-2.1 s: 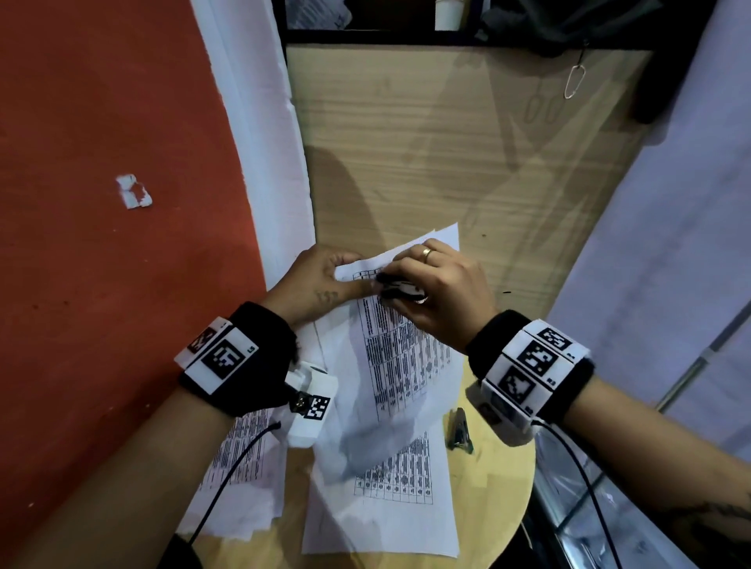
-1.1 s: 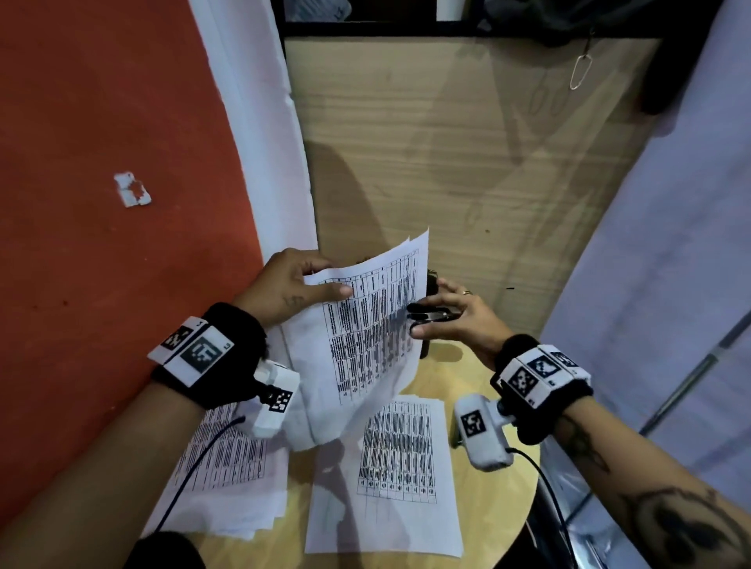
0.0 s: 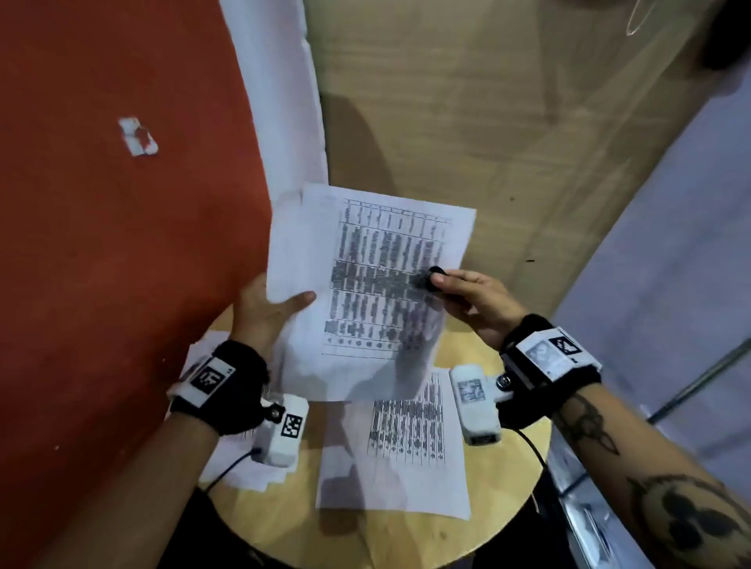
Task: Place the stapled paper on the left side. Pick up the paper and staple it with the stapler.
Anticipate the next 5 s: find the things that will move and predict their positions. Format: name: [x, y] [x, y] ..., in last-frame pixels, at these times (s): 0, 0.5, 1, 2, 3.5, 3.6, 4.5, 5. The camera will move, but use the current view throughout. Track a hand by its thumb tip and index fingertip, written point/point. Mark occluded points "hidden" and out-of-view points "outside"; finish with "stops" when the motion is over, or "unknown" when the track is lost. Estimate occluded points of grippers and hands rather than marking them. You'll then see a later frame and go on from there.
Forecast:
printed paper set: [370, 291] [252, 394] [249, 415] stops
printed paper set: [395, 446] [395, 446] [395, 446] [398, 428] [384, 363] [387, 357] [429, 320] [401, 327]
small black staple remover: [437, 282] [427, 414] [428, 433] [428, 433] [436, 329] [435, 321] [472, 266] [464, 235]
left hand: [312, 295]/[296, 276] [204, 389]/[194, 387] [342, 373]/[331, 362] [396, 386]/[358, 378] [359, 359]/[352, 343] [358, 354]/[352, 337] [405, 254]/[379, 251] [396, 243]/[397, 228]
right hand: [430, 283]/[434, 276] [414, 411]/[419, 419] [418, 423]/[416, 433] [415, 427]/[419, 433] [419, 347]/[423, 322] [418, 338]/[420, 310] [437, 297]/[447, 254] [443, 263]/[452, 210]

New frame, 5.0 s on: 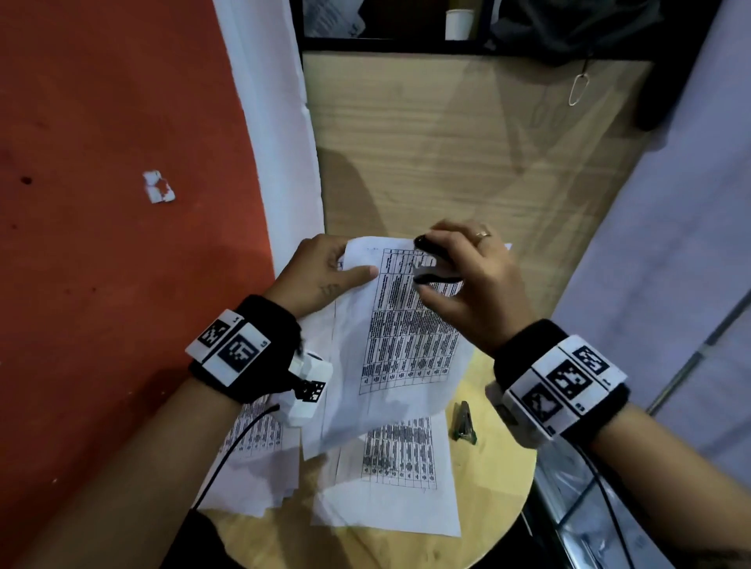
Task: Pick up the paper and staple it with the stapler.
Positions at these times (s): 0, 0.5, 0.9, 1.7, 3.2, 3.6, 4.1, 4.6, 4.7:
printed paper set: [390, 340] [395, 349] [382, 357] [387, 358] [381, 340] [390, 331] [401, 348] [396, 360] [395, 360]
small black staple remover: [435, 262] [392, 275] [392, 282] [395, 281] [423, 296] [420, 292] [405, 278] stops
left hand: [383, 269]/[383, 258] [389, 268]/[376, 266] [388, 272]/[380, 267] [382, 278]/[387, 267] [382, 284]/[377, 280] [398, 278]/[388, 256] [405, 274]/[380, 276] stops
right hand: [420, 283]/[425, 242] [385, 284]/[377, 260] [385, 289]/[378, 266] [375, 288]/[379, 267] [406, 324]/[403, 288] [397, 320]/[399, 284] [400, 293]/[392, 259] [399, 297]/[391, 268] [398, 297]/[388, 267]

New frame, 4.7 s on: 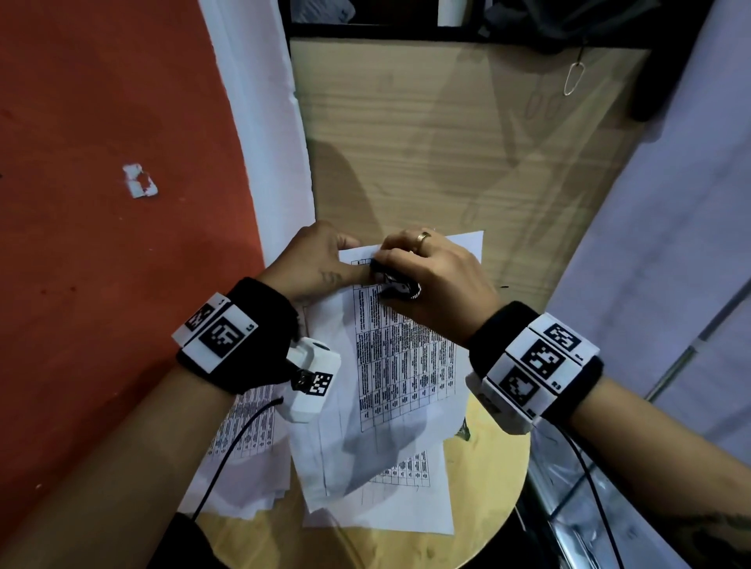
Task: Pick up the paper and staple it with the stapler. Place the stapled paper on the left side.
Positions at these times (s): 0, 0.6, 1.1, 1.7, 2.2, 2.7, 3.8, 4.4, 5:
printed paper set: [384, 366] [378, 381] [388, 363] [378, 339] [378, 339] [378, 343] [230, 416] stops
printed paper set: [393, 502] [393, 502] [393, 502] [393, 502] [393, 502] [393, 502] [393, 502] [393, 502] [385, 387]
small black staple remover: [395, 280] [393, 285] [395, 282] [402, 278] [425, 312] [420, 294] [424, 418] [401, 451] [406, 453]
left hand: [390, 273]/[364, 278] [388, 287]/[369, 283] [383, 285]/[380, 276] [396, 265]/[367, 271] [376, 273]/[363, 276] [381, 288]/[357, 283] [184, 399]/[178, 390] [308, 395]/[298, 379] [355, 412]/[338, 421]
right hand: [388, 297]/[377, 266] [384, 296]/[380, 272] [379, 289]/[379, 269] [388, 285]/[395, 270] [407, 327]/[416, 307] [399, 322]/[397, 287] [406, 435]/[412, 424] [389, 469]/[404, 464] [393, 469]/[399, 460]

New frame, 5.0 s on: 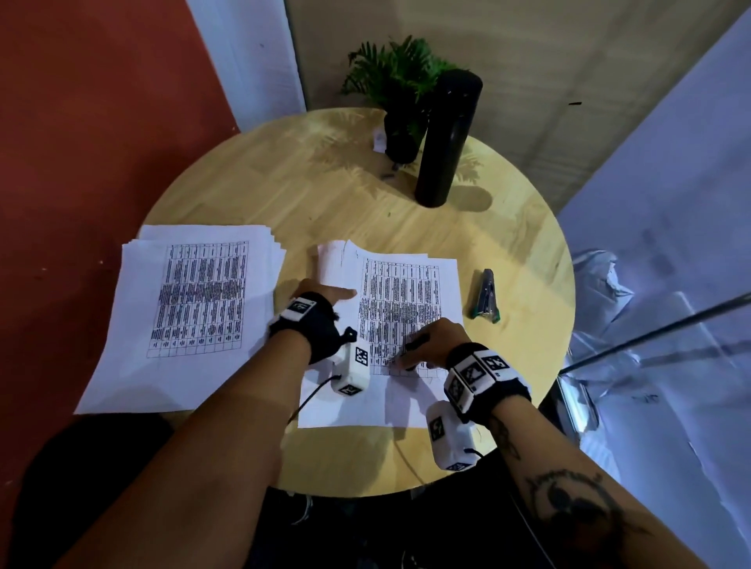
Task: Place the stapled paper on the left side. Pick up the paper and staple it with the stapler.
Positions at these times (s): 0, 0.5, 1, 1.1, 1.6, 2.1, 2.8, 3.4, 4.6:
printed paper set: [387, 328] [384, 309] [385, 277] [385, 276] [380, 240] [402, 217] [397, 208] [425, 258] [426, 249]
small black staple remover: [417, 343] [438, 307] [450, 231] [450, 229] [488, 191] [529, 104] [672, 34] hidden [519, 4]
left hand: [353, 290]/[332, 298] [345, 303]/[335, 283] [338, 286]/[331, 272] [336, 287]/[329, 272] [295, 224]/[273, 190] [431, 51]/outside unknown
right hand: [400, 363]/[408, 348] [415, 321]/[430, 299] [432, 274]/[423, 230] [431, 272]/[420, 227] [454, 254]/[443, 190] [460, 220]/[442, 109] [524, 240]/[494, 23] unknown

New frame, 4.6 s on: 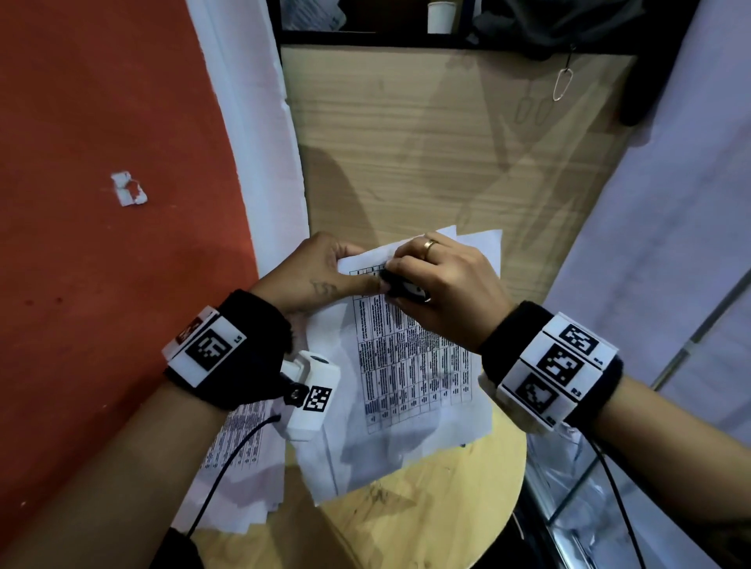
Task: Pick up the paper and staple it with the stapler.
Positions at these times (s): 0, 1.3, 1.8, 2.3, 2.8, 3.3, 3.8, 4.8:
printed paper set: [397, 364] [365, 352] [367, 345] [381, 349] [387, 369] [386, 385] [366, 389] [347, 358]
small black staple remover: [405, 286] [407, 334] [412, 304] [419, 298] [411, 286] [403, 292] [397, 293] [414, 296]
left hand: [392, 288]/[390, 287] [374, 288]/[364, 287] [379, 304]/[366, 301] [399, 285]/[394, 275] [403, 281]/[381, 286] [387, 302]/[393, 291] [385, 303]/[390, 288] [365, 284]/[362, 283]
right hand: [390, 290]/[390, 272] [395, 348]/[402, 330] [400, 335]/[394, 300] [401, 327]/[401, 293] [398, 300]/[392, 268] [394, 306]/[392, 281] [387, 293]/[390, 284] [406, 307]/[409, 293]

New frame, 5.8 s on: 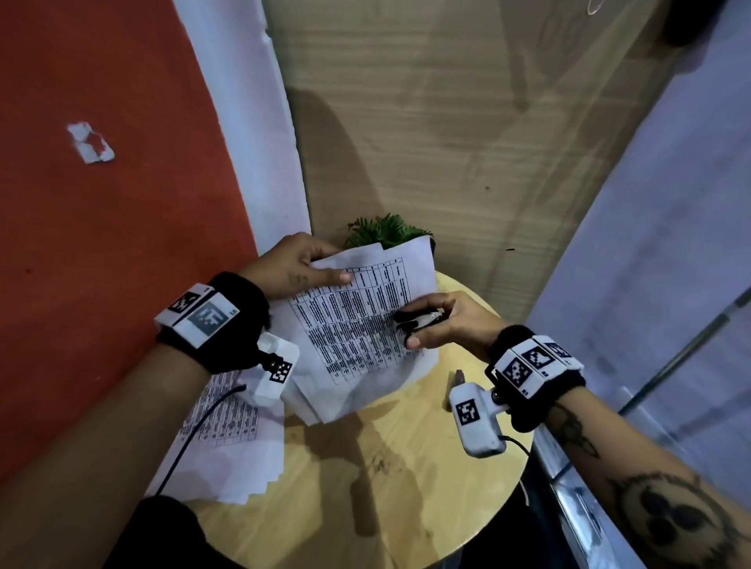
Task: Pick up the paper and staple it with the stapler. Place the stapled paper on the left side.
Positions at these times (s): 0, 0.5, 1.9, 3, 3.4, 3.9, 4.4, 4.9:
printed paper set: [358, 326] [385, 271] [217, 418] [217, 410] stops
small black staple remover: [420, 319] [462, 272] [390, 386] [372, 380] stops
waste bin with pale rim: hidden hidden hidden [520, 496] [515, 493] [524, 502] [502, 528] [461, 564]
left hand: [366, 276]/[354, 281] [286, 270]/[277, 248] [260, 443]/[249, 405] [502, 511]/[492, 450] [489, 518]/[492, 466] [497, 494]/[486, 457] [350, 455]/[321, 443] [385, 461]/[356, 439]
right hand: [409, 350]/[395, 319] [445, 304]/[438, 264] [377, 405]/[386, 389] [584, 496]/[597, 505] [502, 506]/[511, 506] [531, 479]/[529, 480] [523, 535]/[540, 565] [476, 561]/outside

